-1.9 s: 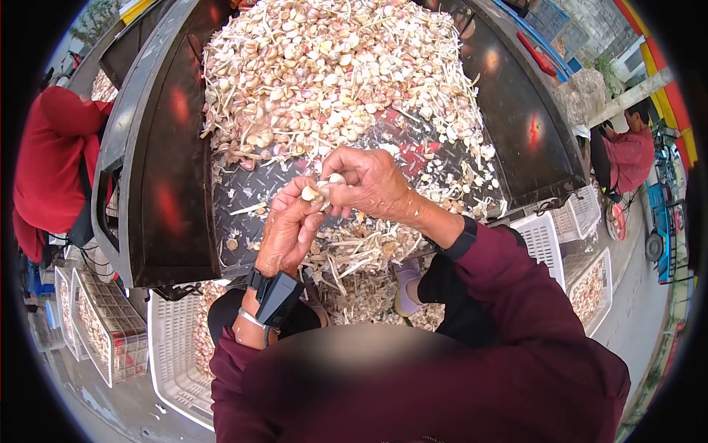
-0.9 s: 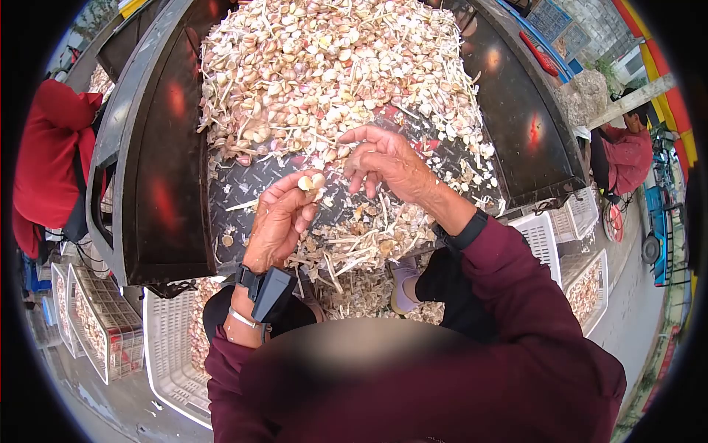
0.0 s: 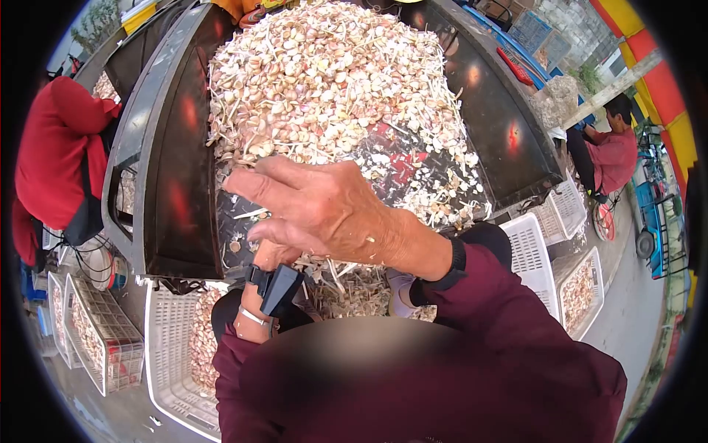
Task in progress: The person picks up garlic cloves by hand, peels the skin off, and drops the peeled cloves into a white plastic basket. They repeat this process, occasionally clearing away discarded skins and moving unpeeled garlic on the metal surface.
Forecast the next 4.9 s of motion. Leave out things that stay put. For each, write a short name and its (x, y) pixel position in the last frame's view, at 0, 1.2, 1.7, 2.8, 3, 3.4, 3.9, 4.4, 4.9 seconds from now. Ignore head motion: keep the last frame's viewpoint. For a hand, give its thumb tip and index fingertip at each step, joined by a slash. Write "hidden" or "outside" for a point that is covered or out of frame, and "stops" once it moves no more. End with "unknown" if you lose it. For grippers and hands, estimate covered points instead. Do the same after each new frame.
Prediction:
small garlic clove: hidden hidden hidden (336, 178) (331, 191) (335, 181) (249, 248) hidden hidden
left hand: (316, 207)/(321, 198) (319, 204)/(325, 202) (315, 221)/(313, 208) (325, 187)/(326, 171) (323, 192)/(324, 189) (300, 187)/(296, 191) (312, 204)/(311, 207) (321, 216)/(320, 208) (322, 222)/(318, 215)
right hand: (268, 230)/(239, 183) (415, 195)/(406, 193) (515, 241)/(517, 222) (340, 176)/(327, 161) (336, 187)/(325, 173) (340, 182)/(333, 163) (273, 271)/(260, 242) (514, 255)/(516, 242) (340, 161)/(333, 157)

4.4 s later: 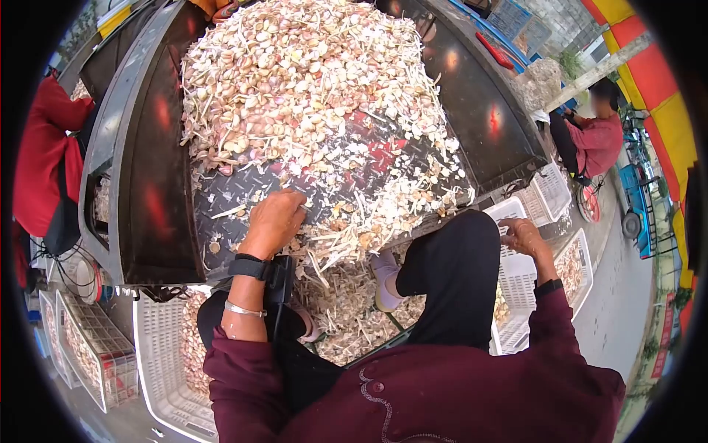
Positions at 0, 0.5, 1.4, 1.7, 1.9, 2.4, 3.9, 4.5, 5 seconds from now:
pale garlic clove: hidden hidden (305, 179) (304, 180) (303, 180) (299, 181) (295, 182) (310, 164) (296, 175)
left hand: (300, 209)/(298, 202) (301, 216)/(296, 209) (305, 175)/(308, 178) (300, 178)/(303, 182) (295, 179)/(301, 181) (293, 180)/(296, 182) (292, 180)/(298, 178) (284, 179)/(294, 172) (295, 180)/(296, 172)
right hand: (500, 240)/(502, 226) (317, 152)/(309, 149) (311, 174)/(306, 173) (310, 182)/(313, 179) (311, 176)/(307, 176) (307, 182)/(306, 181) (479, 371)/(464, 343) (321, 148)/(310, 154) (308, 165)/(299, 167)

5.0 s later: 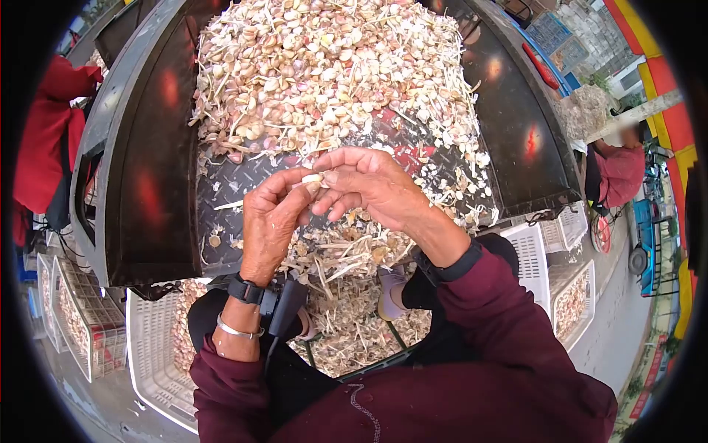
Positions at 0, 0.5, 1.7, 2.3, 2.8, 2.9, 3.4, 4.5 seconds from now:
pale garlic clove: (312, 179) (298, 170) (294, 189) (311, 189) (303, 217) (314, 226) hidden hidden
left hand: (310, 184)/(312, 174) (288, 175)/(300, 170) (274, 175)/(294, 166) (312, 187)/(316, 183) (294, 176)/(315, 190) (307, 187)/(326, 194) (503, 242)/(516, 238) (240, 171)/(253, 167)
right hand: (327, 171)/(317, 170) (483, 433)/(468, 429) (307, 203)/(308, 198) (327, 191)/(326, 183) (321, 203)/(318, 197) (320, 221)/(310, 211) (559, 297)/(540, 282) (322, 169)/(318, 161)

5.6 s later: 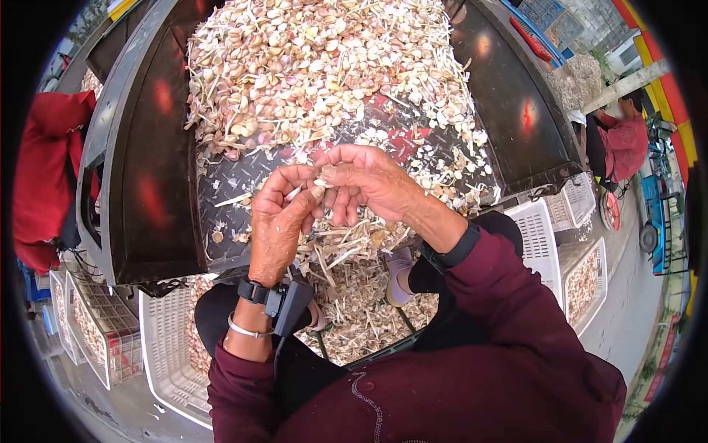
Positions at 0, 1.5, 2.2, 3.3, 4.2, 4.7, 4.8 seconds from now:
left hand: (314, 185)/(314, 174) (309, 187)/(317, 187) (300, 180)/(311, 179) (294, 187)/(305, 191) (288, 179)/(301, 183) (291, 181)/(301, 185) (293, 182)/(301, 185)
right hand: (329, 173)/(314, 173) (325, 204)/(323, 188) (334, 163)/(323, 171) (326, 184)/(313, 165) (337, 131)/(325, 131) outside outside

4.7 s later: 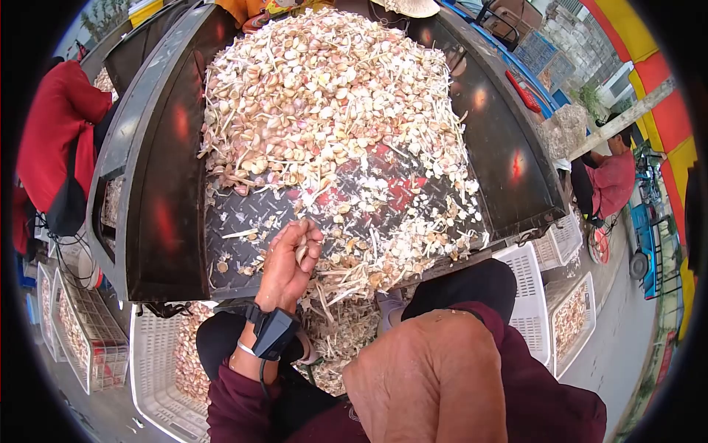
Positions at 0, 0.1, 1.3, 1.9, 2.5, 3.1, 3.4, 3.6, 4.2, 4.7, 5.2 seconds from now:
handful of garlic cloves: (301, 250) (301, 251) (284, 245) (311, 241) (300, 241) (310, 249) (302, 247) (312, 250) (296, 248) (312, 242) (313, 244)
left hand: (301, 222)/(310, 227) (303, 224)/(310, 228) (277, 217)/(294, 223) (334, 238)/(336, 230) (295, 216)/(308, 222) (300, 222)/(318, 229) (293, 220)/(310, 225) (299, 222)/(319, 229) (285, 220)/(303, 224) (331, 241)/(330, 226) (332, 246)/(337, 241)
right hand: outside outside (339, 190)/(341, 190) (345, 236)/(342, 238) (344, 174)/(349, 168) (346, 180)/(349, 176) (351, 175)/(352, 173) (334, 195)/(330, 190) (316, 190)/(319, 186) (323, 223)/(326, 223) (341, 244)/(327, 231)

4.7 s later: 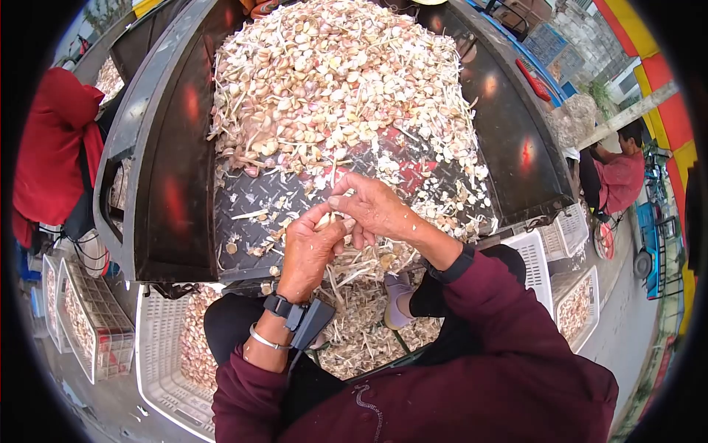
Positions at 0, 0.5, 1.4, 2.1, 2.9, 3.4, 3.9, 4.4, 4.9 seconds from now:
pinkish garlic clove: hidden (353, 239) (347, 212) (467, 379) hidden hidden hidden hidden hidden
garlic piece with dry stem: hidden hidden hidden hidden hidden hidden hidden (383, 166) (360, 210)
left hand: (343, 220)/(342, 205) (344, 224)/(349, 220) (335, 214)/(339, 205) (423, 385)/(436, 374) (188, 344)/(215, 336) (174, 363)/(172, 363) (175, 345)/(186, 328) (344, 197)/(340, 181) (337, 209)/(345, 194)
right hand: (336, 201)/(338, 202) (354, 222)/(339, 209) (353, 210)/(339, 205) (496, 380)/(490, 360) (286, 410)/(262, 382) (373, 154)/(369, 148) (372, 162)/(374, 165) (399, 166)/(392, 174) (368, 219)/(351, 184)

